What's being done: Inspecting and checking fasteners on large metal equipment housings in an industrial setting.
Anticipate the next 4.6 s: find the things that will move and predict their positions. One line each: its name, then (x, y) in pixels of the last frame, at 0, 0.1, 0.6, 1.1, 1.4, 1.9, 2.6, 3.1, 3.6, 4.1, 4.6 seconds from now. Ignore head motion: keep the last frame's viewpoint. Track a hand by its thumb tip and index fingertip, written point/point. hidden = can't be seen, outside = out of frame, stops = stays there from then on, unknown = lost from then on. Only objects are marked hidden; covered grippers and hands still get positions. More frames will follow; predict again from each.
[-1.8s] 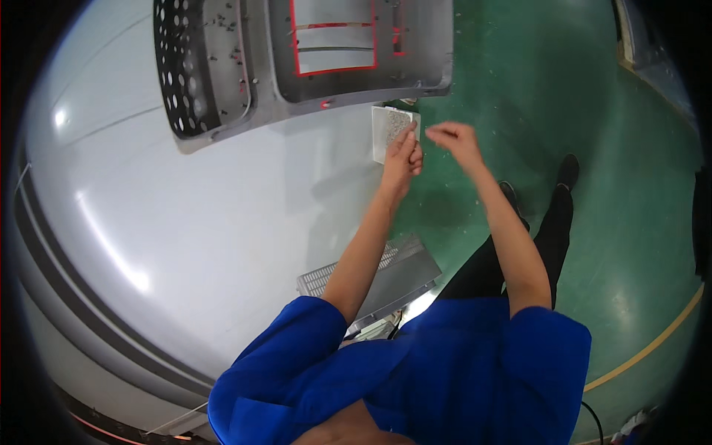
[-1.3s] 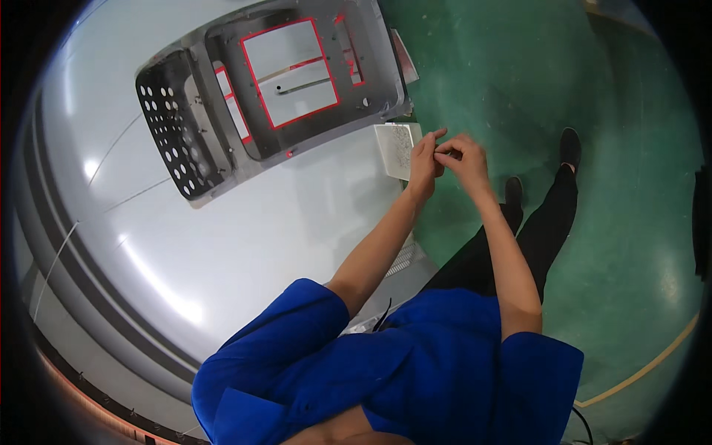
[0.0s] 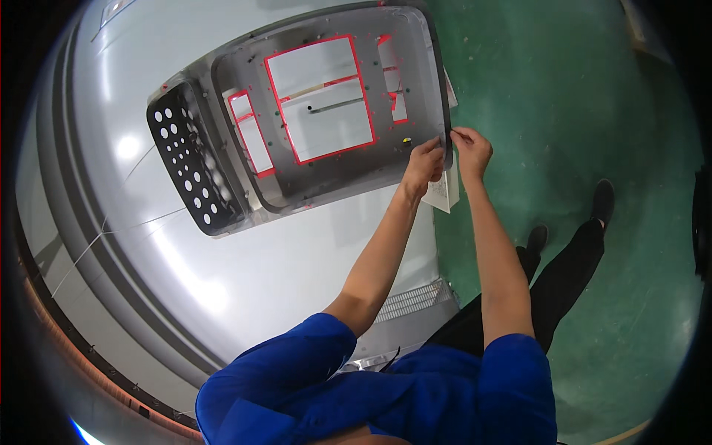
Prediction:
gray metal housing with red-taped openings: (306, 117) (305, 118) (303, 125) (299, 126) (303, 126) (304, 130) (302, 130) (293, 128) (306, 131) (303, 127) (297, 142)
handful of small metal screws: (434, 166) (432, 166) (433, 168) (438, 170) (432, 177) (429, 182) (432, 184) (442, 185) (433, 183) (425, 186) (438, 178)
left hand: (441, 150)/(444, 138) (442, 150)/(446, 138) (437, 139)/(448, 139) (439, 145)/(448, 151) (436, 156)/(442, 151) (434, 161)/(438, 155) (437, 165)/(442, 159) (443, 169)/(449, 160) (437, 163)/(442, 155) (432, 165)/(439, 157) (441, 161)/(448, 151)
right hand: (454, 133)/(457, 128) (453, 135)/(455, 130) (455, 131)/(461, 130) (444, 156)/(449, 158) (462, 79)/(460, 74) (454, 58)/(454, 55) (453, 59)/(454, 55) (461, 67)/(462, 61) (464, 60)/(466, 57) (450, 65)/(452, 60) (459, 53)/(466, 51)

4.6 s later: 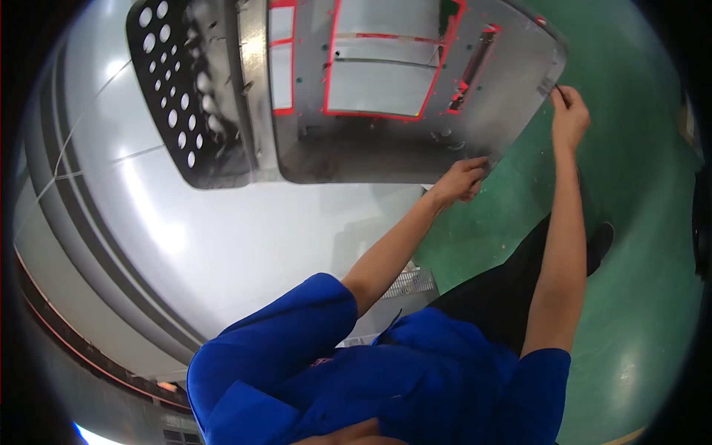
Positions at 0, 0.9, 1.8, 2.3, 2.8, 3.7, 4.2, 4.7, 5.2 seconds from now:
gray metal housing with red-taped openings: (328, 89) (300, 81) (300, 81) (300, 81) (319, 82) (307, 36) (318, 32) (326, 53) (326, 53)
handful of small metal screws: (468, 185) (501, 323) (479, 303) (386, 272) (350, 267) (292, 198) (289, 199) (472, 270) (563, 269)
left hand: (481, 172)/(486, 160) (499, 287)/(520, 312) (478, 289)/(496, 289) (375, 250)/(380, 235) (326, 246)/(326, 218) (269, 183)/(276, 163) (267, 185)/(275, 166) (468, 250)/(471, 228) (566, 238)/(574, 219)
right hand: (553, 87)/(557, 88) (486, 338)/(491, 325) (471, 330)/(473, 321) (512, 274)/(516, 272) (627, 183)/(623, 169) (660, 104)/(654, 103) (643, 93)/(637, 93) (657, 96)/(651, 96) (644, 80)/(640, 81)

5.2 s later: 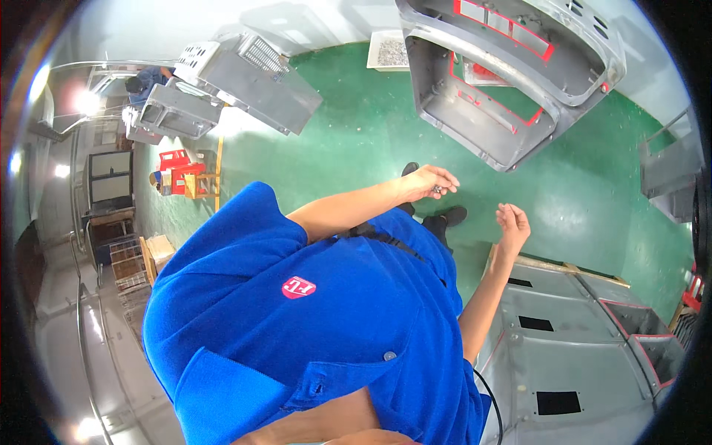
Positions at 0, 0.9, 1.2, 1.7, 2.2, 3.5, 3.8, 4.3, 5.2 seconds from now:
handful of small metal screws: (437, 189) (458, 206) (467, 212) (477, 193) (561, 150) (640, 141) (651, 148) (678, 139) hidden
small metal screw: hidden hidden (490, 220) (527, 205) (613, 175) (679, 184) (679, 179) hidden hidden
left hand: (449, 185)/(455, 185) (467, 192)/(472, 200) (478, 207)/(485, 212) (489, 186)/(493, 194) (574, 144)/(573, 159) (644, 131)/(643, 141) (657, 145)/(655, 148) (684, 139)/(678, 145) unknown
right hand: (508, 206)/(508, 205) (469, 208)/(473, 204) (489, 221)/(492, 216) (529, 212)/(532, 210) (613, 180)/(615, 180) (679, 185)/(679, 187) (679, 177)/(678, 179) (681, 147)/(679, 142) unknown

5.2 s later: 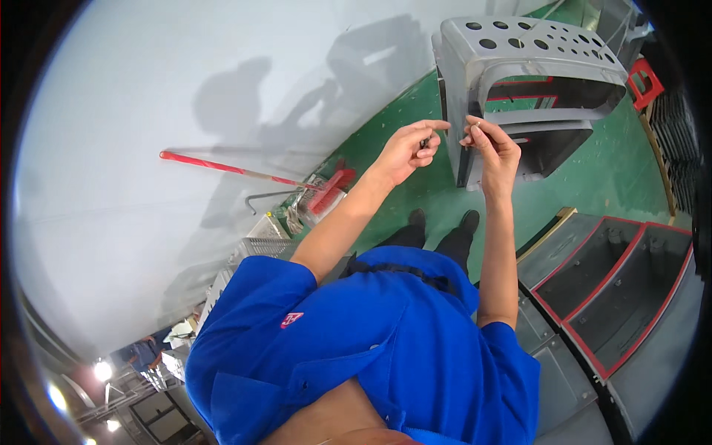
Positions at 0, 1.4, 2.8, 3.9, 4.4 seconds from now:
gray metal housing with red-taped openings: (523, 98) (525, 90) (491, 107) (497, 96) (507, 89)
handful of small metal screws: (423, 145) (464, 152) (490, 158) hidden hidden
left hand: (432, 130)/(446, 126) (475, 128)/(478, 121) (499, 145)/(492, 120) (520, 118)/(511, 101) (519, 117)/(508, 100)
right hand: (476, 130)/(472, 120) (490, 103)/(494, 96) (498, 89)/(501, 88) (508, 59)/(513, 58) (496, 57)/(500, 52)

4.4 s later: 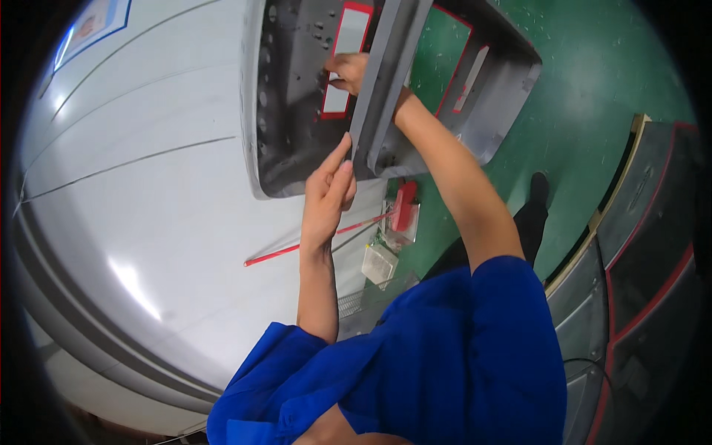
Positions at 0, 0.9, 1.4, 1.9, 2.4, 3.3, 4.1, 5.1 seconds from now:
gray metal housing with red-taped openings: (378, 89) (375, 81) (375, 81) (373, 91) (373, 91) (372, 98) (364, 95) (369, 97)
handful of small metal screws: hidden (399, 160) (428, 147) (464, 200) (427, 174) (411, 137) (404, 130) (401, 152)
left hand: (350, 164)/(348, 138) (387, 130)/(406, 112) (432, 137)/(450, 128) (468, 180)/(484, 180) (426, 163)/(438, 154) (398, 117)/(400, 105) (391, 116)/(390, 101) (379, 137)/(383, 146)
right hand: (330, 80)/(329, 69) (407, 169)/(409, 151) (503, 48)/(497, 42) (499, 25)/(499, 16) (486, 1)/outside (416, 139)/(420, 129) (473, 77)/(473, 74) (527, 52)/(531, 49)

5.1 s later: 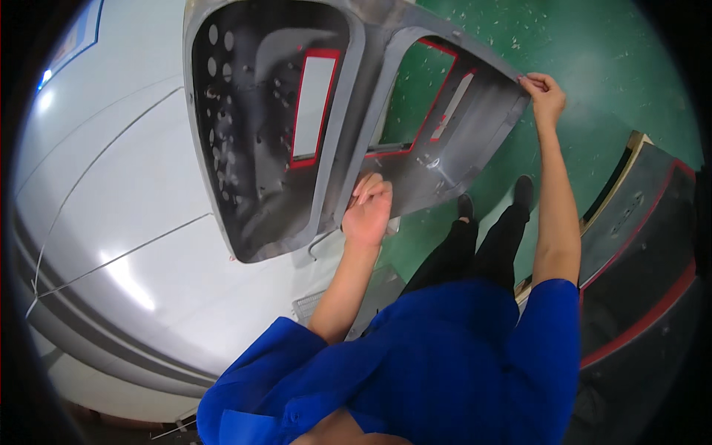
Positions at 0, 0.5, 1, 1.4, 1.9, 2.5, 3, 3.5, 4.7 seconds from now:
gray metal housing with red-taped openings: (345, 128) (355, 135) (349, 136) (350, 139) (366, 150) (391, 222) (391, 222) (391, 222) hidden
handful of small metal screws: (369, 196) (391, 202) (412, 215) (407, 221) (397, 198) (419, 285) (430, 326) (418, 348) hidden
left hand: (349, 180)/(352, 190) (387, 196)/(398, 178) (416, 206)/(430, 198) (409, 219)/(419, 210) (401, 204)/(411, 198) (420, 289)/(427, 283) (433, 333)/(441, 327) (424, 355)/(430, 353) (424, 386)/(429, 381)
right hand: (523, 78)/(528, 75) (536, 82)/(539, 81) (510, 190)/(509, 189) (474, 236)/(474, 235) (470, 283)/(471, 281) (480, 324)/(483, 321) (424, 338)/(431, 332) (419, 358)/(423, 354) (414, 393)/(413, 389)

